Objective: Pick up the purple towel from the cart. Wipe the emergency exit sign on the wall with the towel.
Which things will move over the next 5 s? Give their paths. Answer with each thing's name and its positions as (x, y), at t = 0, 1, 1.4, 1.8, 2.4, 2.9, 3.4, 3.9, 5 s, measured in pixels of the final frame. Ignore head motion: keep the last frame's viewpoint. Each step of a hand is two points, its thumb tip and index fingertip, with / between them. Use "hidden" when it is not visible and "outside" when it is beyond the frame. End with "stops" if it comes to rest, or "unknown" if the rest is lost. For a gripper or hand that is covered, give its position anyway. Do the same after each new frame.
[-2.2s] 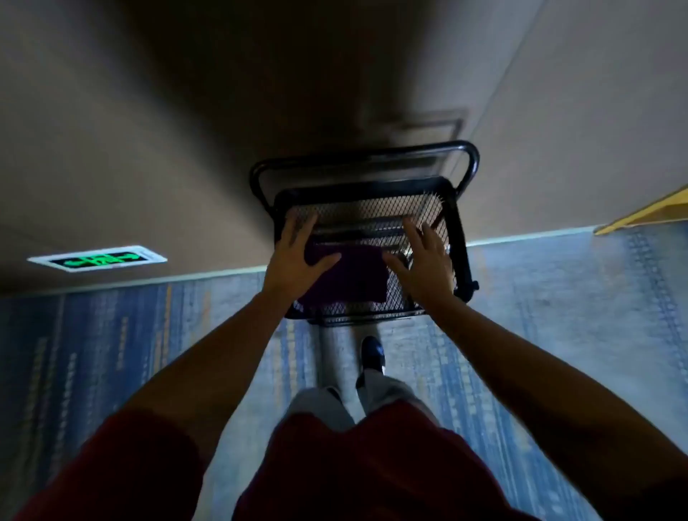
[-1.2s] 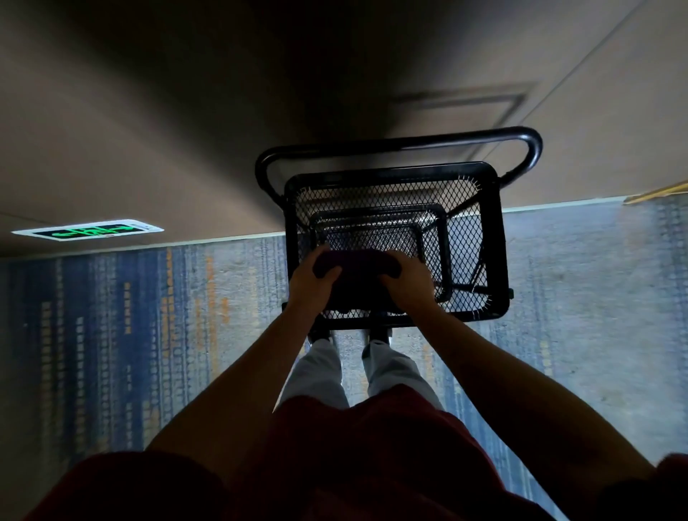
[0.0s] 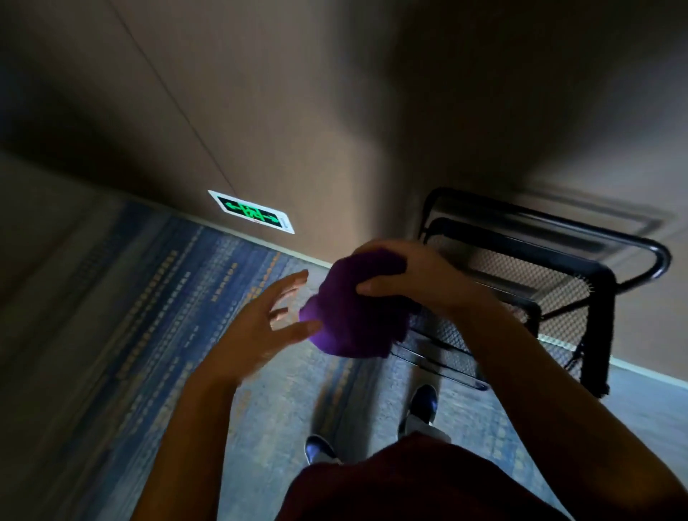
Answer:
purple towel: (357, 306) (51, 233) (11, 207) (4, 212) (61, 160) (104, 131) (133, 180) (198, 231) (232, 223)
left hand: (321, 324)/(312, 273) (22, 226)/(18, 221) outside outside/(6, 201) (68, 131)/(77, 126) (120, 113)/(129, 101) (148, 154)/(164, 154) (210, 199)/(224, 194) (218, 179)/(226, 177)
right hand: (359, 291)/(352, 262) (74, 224)/(83, 208) outside/(22, 174) (6, 192)/(21, 176) (64, 133)/(102, 134) (89, 135)/(124, 112) (129, 176)/(157, 171) (200, 226)/(217, 227) (238, 221)/(248, 227)

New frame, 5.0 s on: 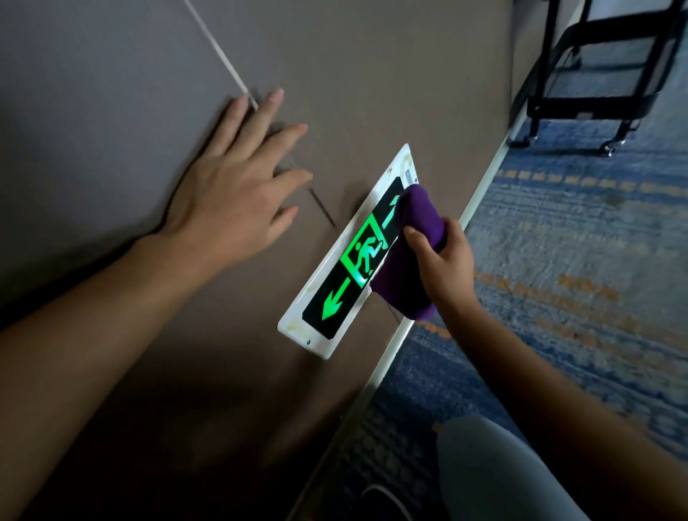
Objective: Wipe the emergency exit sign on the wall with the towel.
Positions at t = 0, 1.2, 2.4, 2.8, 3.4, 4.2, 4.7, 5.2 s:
purple towel: (409, 256) (385, 213) (362, 240) (379, 218) (325, 292) (328, 298) (349, 273) (330, 312)
left hand: (289, 195)/(294, 165) (342, 155)/(338, 123) (329, 156)/(337, 130) (325, 177)/(334, 151) (307, 208)/(314, 186) (291, 231)/(299, 203) (278, 267)/(282, 206) (307, 249)/(316, 184)
right hand: (411, 229)/(425, 223) (390, 178)/(404, 162) (364, 210)/(381, 191) (383, 185)/(398, 165) (328, 263)/(345, 238) (328, 267)/(351, 236) (346, 249)/(364, 218) (329, 286)/(349, 257)

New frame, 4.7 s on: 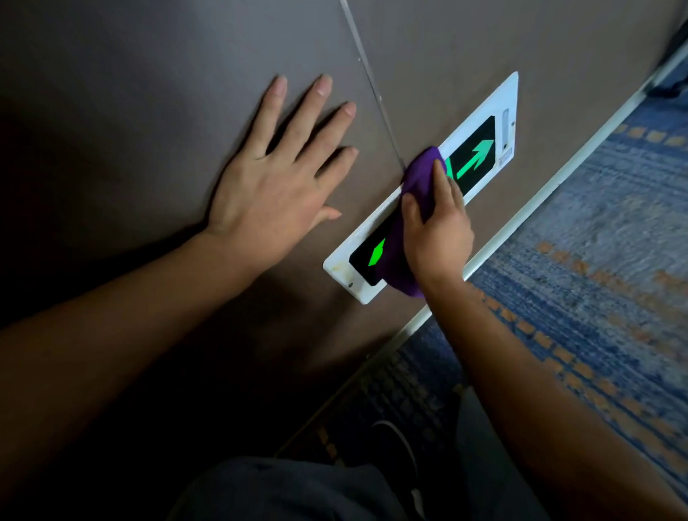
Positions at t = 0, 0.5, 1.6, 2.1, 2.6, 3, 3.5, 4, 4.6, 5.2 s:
purple towel: (409, 222) (380, 260) (388, 238) (353, 268) (381, 241) (373, 259) (376, 249) (386, 244) (344, 287) (345, 295)
left hand: (335, 203)/(351, 133) (369, 188)/(396, 111) (373, 185)/(408, 103) (354, 206)/(387, 122) (349, 201)/(378, 121) (383, 218)/(380, 131) (337, 189)/(357, 109) (336, 185)/(355, 108) (339, 193)/(358, 107) (348, 204)/(363, 116)
right hand: (411, 195)/(440, 162) (385, 233)/(413, 204) (404, 204)/(421, 176) (346, 264)/(363, 231) (385, 231)/(401, 200) (370, 255)/(385, 223) (381, 242)/(393, 213) (396, 222)/(408, 197) (338, 284)/(351, 258) (337, 294)/(349, 268)

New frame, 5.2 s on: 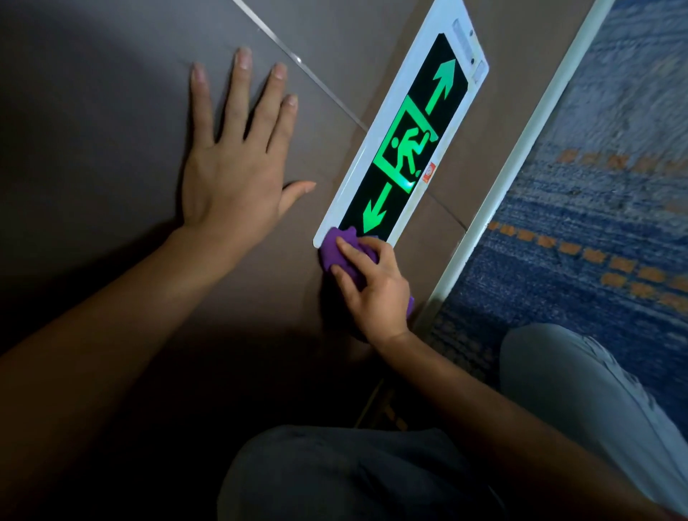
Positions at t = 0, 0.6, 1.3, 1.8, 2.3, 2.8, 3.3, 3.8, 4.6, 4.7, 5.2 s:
purple towel: (346, 266) (334, 258) (342, 259) (384, 272) (406, 229) (389, 266) (408, 247) (374, 292) (367, 299) (366, 300) (377, 299)
left hand: (311, 175)/(287, 83) (312, 179)/(295, 91) (314, 182)/(308, 104) (327, 186)/(324, 116) (331, 184)/(326, 118) (339, 186)/(334, 119) (337, 184)/(333, 119) (345, 180)/(342, 127) (341, 178)/(336, 127) stops
right hand: (337, 268)/(343, 240) (324, 258)/(331, 232) (338, 258)/(344, 230) (382, 268)/(389, 247) (411, 193)/(428, 171) (388, 250)/(401, 223) (415, 213)/(429, 195) (374, 277)/(392, 258) (371, 271)/(375, 281) (367, 272)/(372, 282) (383, 279)/(390, 268)

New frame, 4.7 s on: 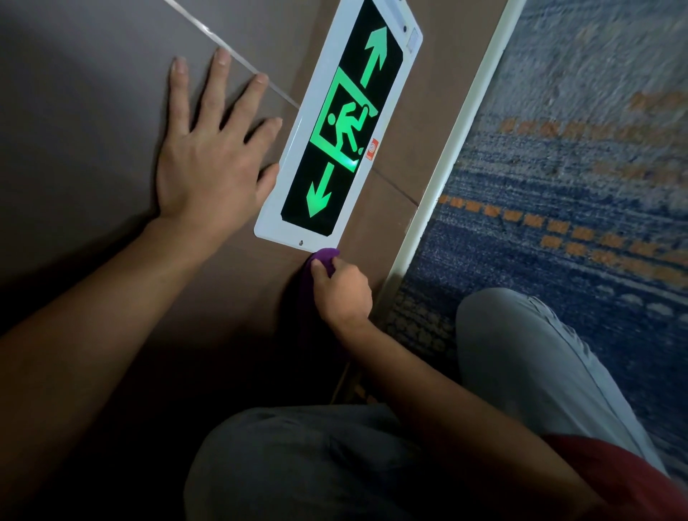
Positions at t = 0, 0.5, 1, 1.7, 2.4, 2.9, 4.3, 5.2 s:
purple towel: (320, 286) (331, 283) (337, 257) (362, 203) (387, 145) (372, 172) (404, 75) (419, 74)
left hand: (276, 160)/(264, 105) (274, 159)/(263, 103) (297, 125)/(288, 66) (307, 112)/(296, 59) (319, 88)/(310, 48) (321, 94)/(312, 44) (300, 92)/(292, 14) (298, 91)/(294, 22)
right hand: (318, 257)/(326, 266) (335, 262)/(342, 251) (339, 233)/(355, 214) (371, 160)/(381, 140) (404, 94)/(407, 94) (382, 129)/(391, 116) (423, 9)/(428, 5) (430, 20)/(441, 0)

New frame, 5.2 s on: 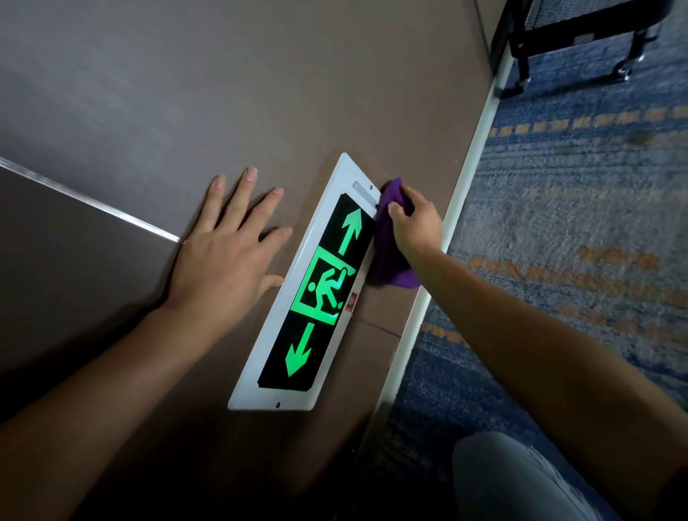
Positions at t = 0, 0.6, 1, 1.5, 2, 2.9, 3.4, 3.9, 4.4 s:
purple towel: (390, 236) (376, 225) (347, 262) (287, 390) (355, 222) (281, 392) (348, 272) (375, 240) (414, 296)
left hand: (280, 274)/(278, 221) (288, 271)/(287, 218) (279, 276)/(279, 224) (286, 273)/(285, 221) (286, 273)/(283, 220) (286, 273)/(284, 220) (286, 273)/(286, 221) (284, 273)/(282, 224) (380, 286)/(368, 257)
right hand: (396, 201)/(405, 184) (378, 190)/(385, 176) (333, 254)/(341, 234) (268, 398)/(274, 364) (351, 210)/(357, 193) (267, 405)/(271, 373) (337, 262)/(343, 238) (368, 212)/(372, 190) (408, 247)/(421, 219)

